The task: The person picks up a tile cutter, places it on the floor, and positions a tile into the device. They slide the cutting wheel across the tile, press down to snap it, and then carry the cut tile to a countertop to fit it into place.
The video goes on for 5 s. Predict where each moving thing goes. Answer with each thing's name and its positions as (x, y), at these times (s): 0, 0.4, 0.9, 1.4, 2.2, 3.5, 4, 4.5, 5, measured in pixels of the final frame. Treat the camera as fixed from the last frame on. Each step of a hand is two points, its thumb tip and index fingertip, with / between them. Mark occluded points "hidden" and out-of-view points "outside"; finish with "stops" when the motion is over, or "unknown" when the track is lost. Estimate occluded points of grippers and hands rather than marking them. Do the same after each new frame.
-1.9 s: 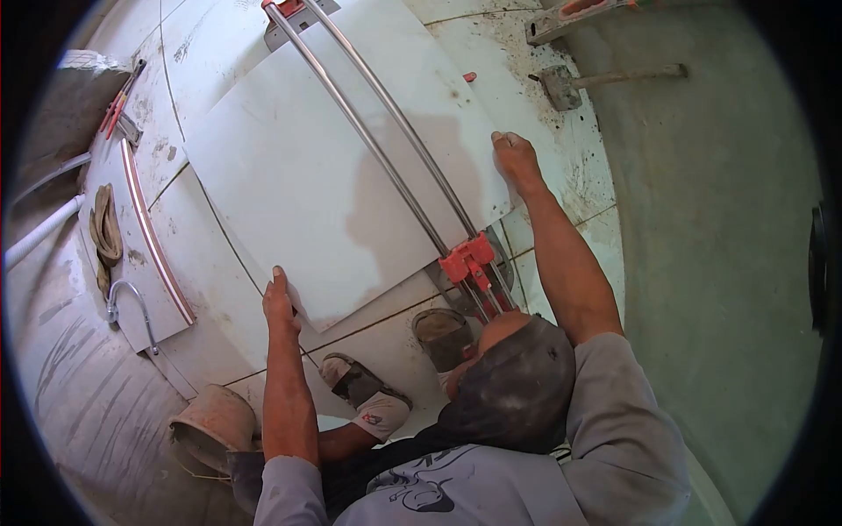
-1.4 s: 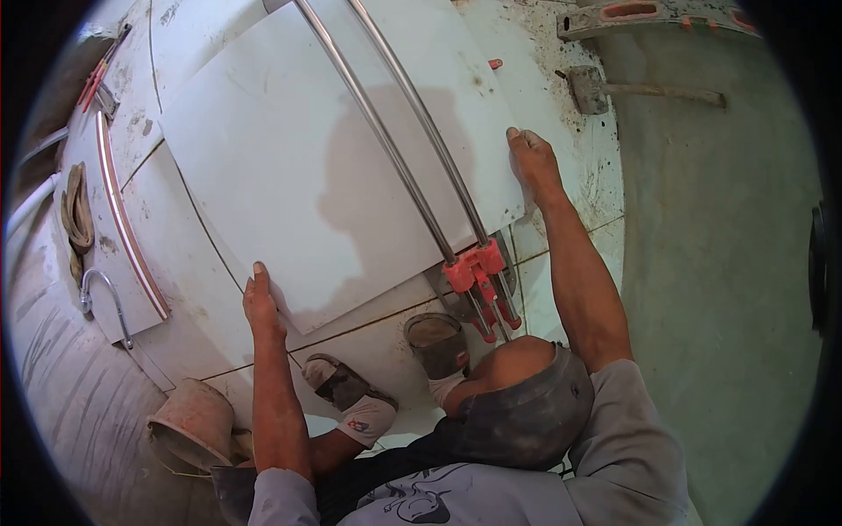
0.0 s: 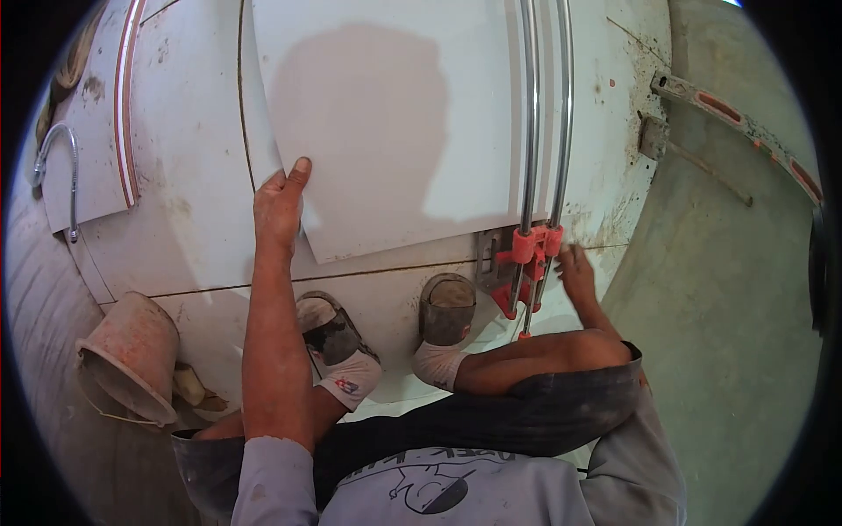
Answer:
large white ceramic tile: (408, 99) (431, 82) (448, 84) (451, 82) (473, 86) (468, 84) (466, 83) (461, 81) (461, 67)
tile cutter with red sliding carriage and handle: (537, 246) (552, 248) (576, 274) (517, 261) stops
left hand: (304, 160)/(294, 194) (315, 160)/(320, 171) (315, 160)/(322, 171) (314, 159)/(320, 167) (312, 159)/(316, 168) (316, 160)/(317, 169) (317, 160)/(318, 171) (312, 161)/(314, 172) (308, 163)/(310, 172)
right hand: (563, 249)/(560, 255) (537, 341)/(535, 333) (540, 396)/(534, 389) (516, 343)/(512, 335) (589, 199)/(581, 193) (577, 195)/(565, 195) stops

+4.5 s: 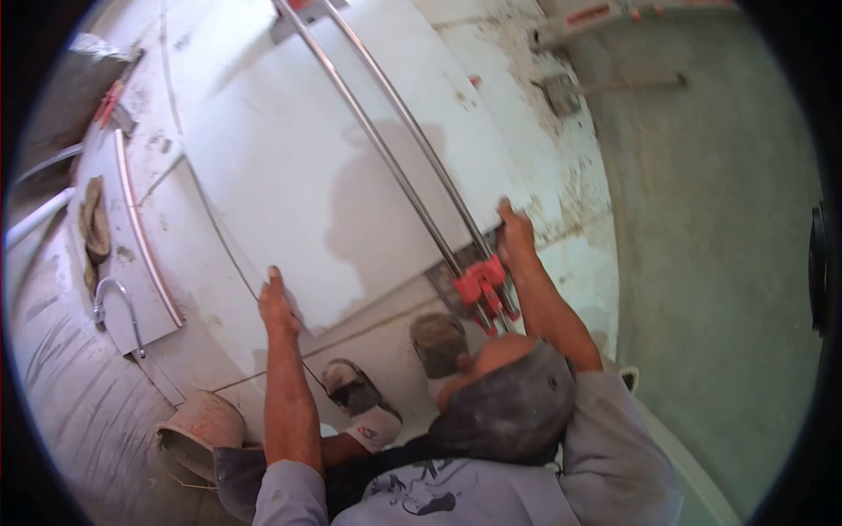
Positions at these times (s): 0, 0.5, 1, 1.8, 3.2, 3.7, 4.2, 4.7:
tile cutter with red sliding carriage and handle: (480, 280) (480, 280) (480, 280) (480, 280) (475, 282) (474, 269) (472, 265) (464, 251)
right hand: (503, 200)/(499, 198) (504, 201)/(499, 198) (505, 201)/(499, 199) (504, 199)/(499, 203) (530, 369)/(522, 374) (532, 364)/(523, 363) (532, 357)/(518, 358) (539, 348)/(523, 346)

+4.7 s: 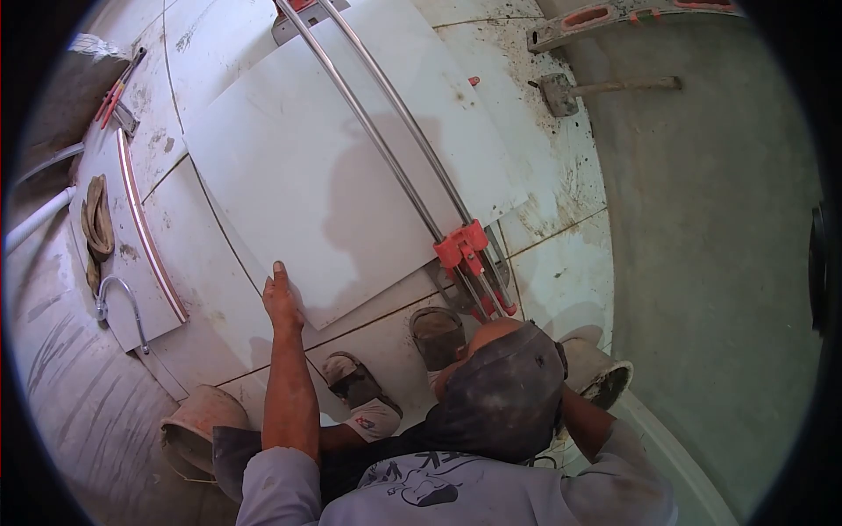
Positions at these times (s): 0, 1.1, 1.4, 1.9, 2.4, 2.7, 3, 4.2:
large white ceramic tile: (345, 155) (342, 158) (339, 156) (323, 160) (318, 169) (321, 166) (319, 167) (328, 165)
tile cutter with red sliding carriage and handle: (462, 246) (456, 235) (450, 225) (386, 120) outside outside outside outside
right hand: (535, 341)/(519, 339) (513, 353)/(516, 350) (504, 347)/(515, 341) (454, 219)/(470, 238) (326, 33)/(352, 68) (316, 34)/(350, 60) (333, 68)/(366, 66) (342, 75)/(362, 80)

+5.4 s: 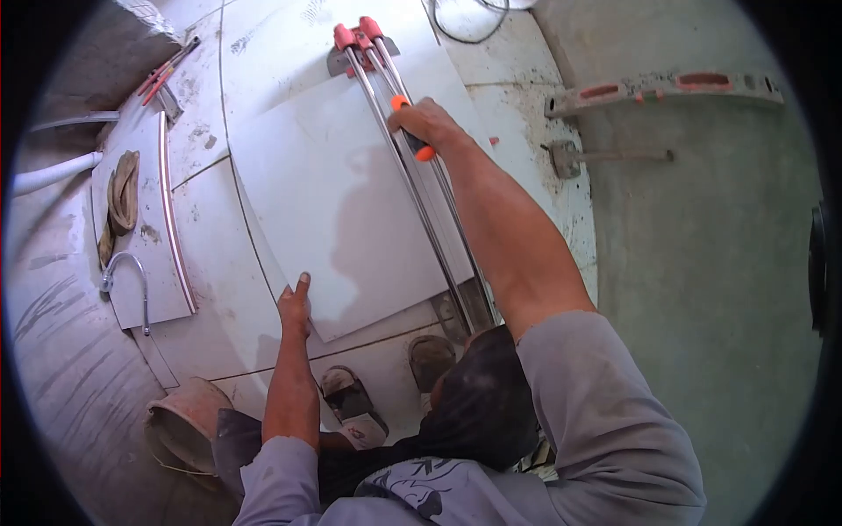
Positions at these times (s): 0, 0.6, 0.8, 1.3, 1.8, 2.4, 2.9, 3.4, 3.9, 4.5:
large white ceramic tile: (360, 192) (359, 197) (363, 197) (368, 191) (335, 213) (316, 226) (300, 247) (362, 333) hidden hidden
tile cutter with red sliding carriage and handle: (358, 36) (369, 68) (398, 144) (478, 323) (492, 347) hidden hidden hidden hidden hidden
left hand: (304, 272)/(306, 280) (305, 277)/(305, 281) (304, 276)/(305, 281) (294, 270)/(304, 288) (273, 272)/(286, 295) (247, 269)/(260, 296) (224, 313)/(250, 322) (207, 433)/(261, 440) unknown
right hand: (394, 126)/(413, 124) (422, 148)/(425, 152) (459, 233)/(464, 231) (511, 403)/(517, 396) (501, 369)/(506, 364) (409, 248)/(398, 264) (411, 263)/(399, 287) (615, 385)/(567, 400) unknown

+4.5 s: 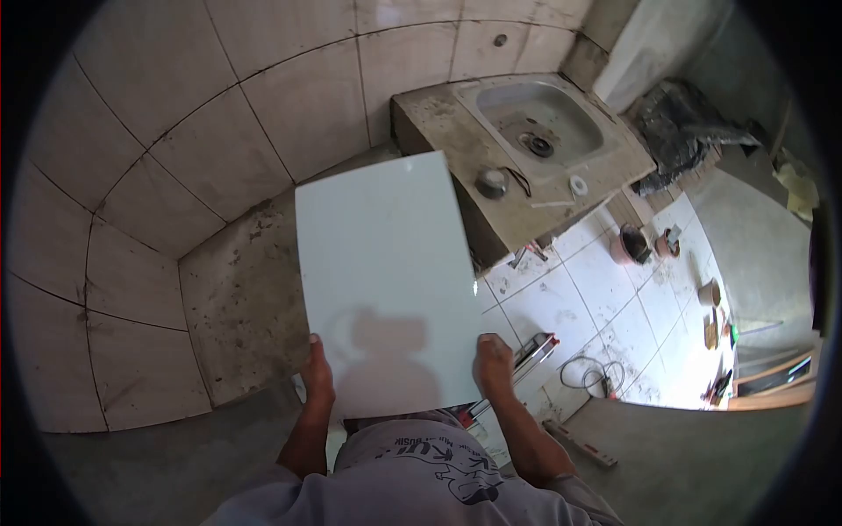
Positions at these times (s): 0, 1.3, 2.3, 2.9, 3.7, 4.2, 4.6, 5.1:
large white ceramic tile: (389, 287) (375, 232) (379, 232) (386, 231) (375, 228) stops
left hand: (315, 336)/(333, 342) (320, 276)/(332, 290) (329, 272)/(338, 291) (331, 281)/(331, 284) stops
right hand: (487, 340)/(481, 345) (467, 274)/(464, 286) (471, 273)/(469, 282) (472, 274)/(471, 281) (467, 277)/(465, 286) stops

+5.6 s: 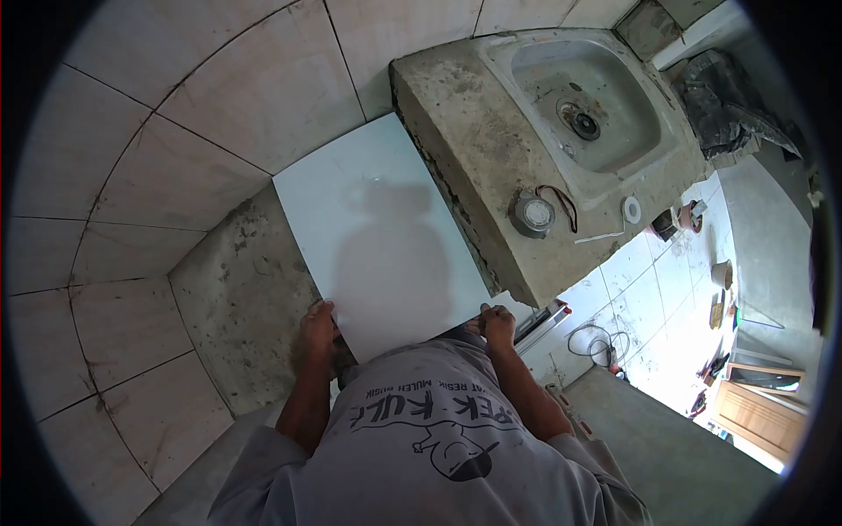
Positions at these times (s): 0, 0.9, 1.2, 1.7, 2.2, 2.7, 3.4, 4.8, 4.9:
left hand: (329, 304)/(331, 303) (333, 301)/(336, 304) (333, 289)/(336, 297) (335, 280)/(334, 277) (352, 359)/(354, 374) (362, 361)/(368, 371) (374, 379)/(374, 381) (339, 309)/(336, 314) (337, 307)/(337, 316)

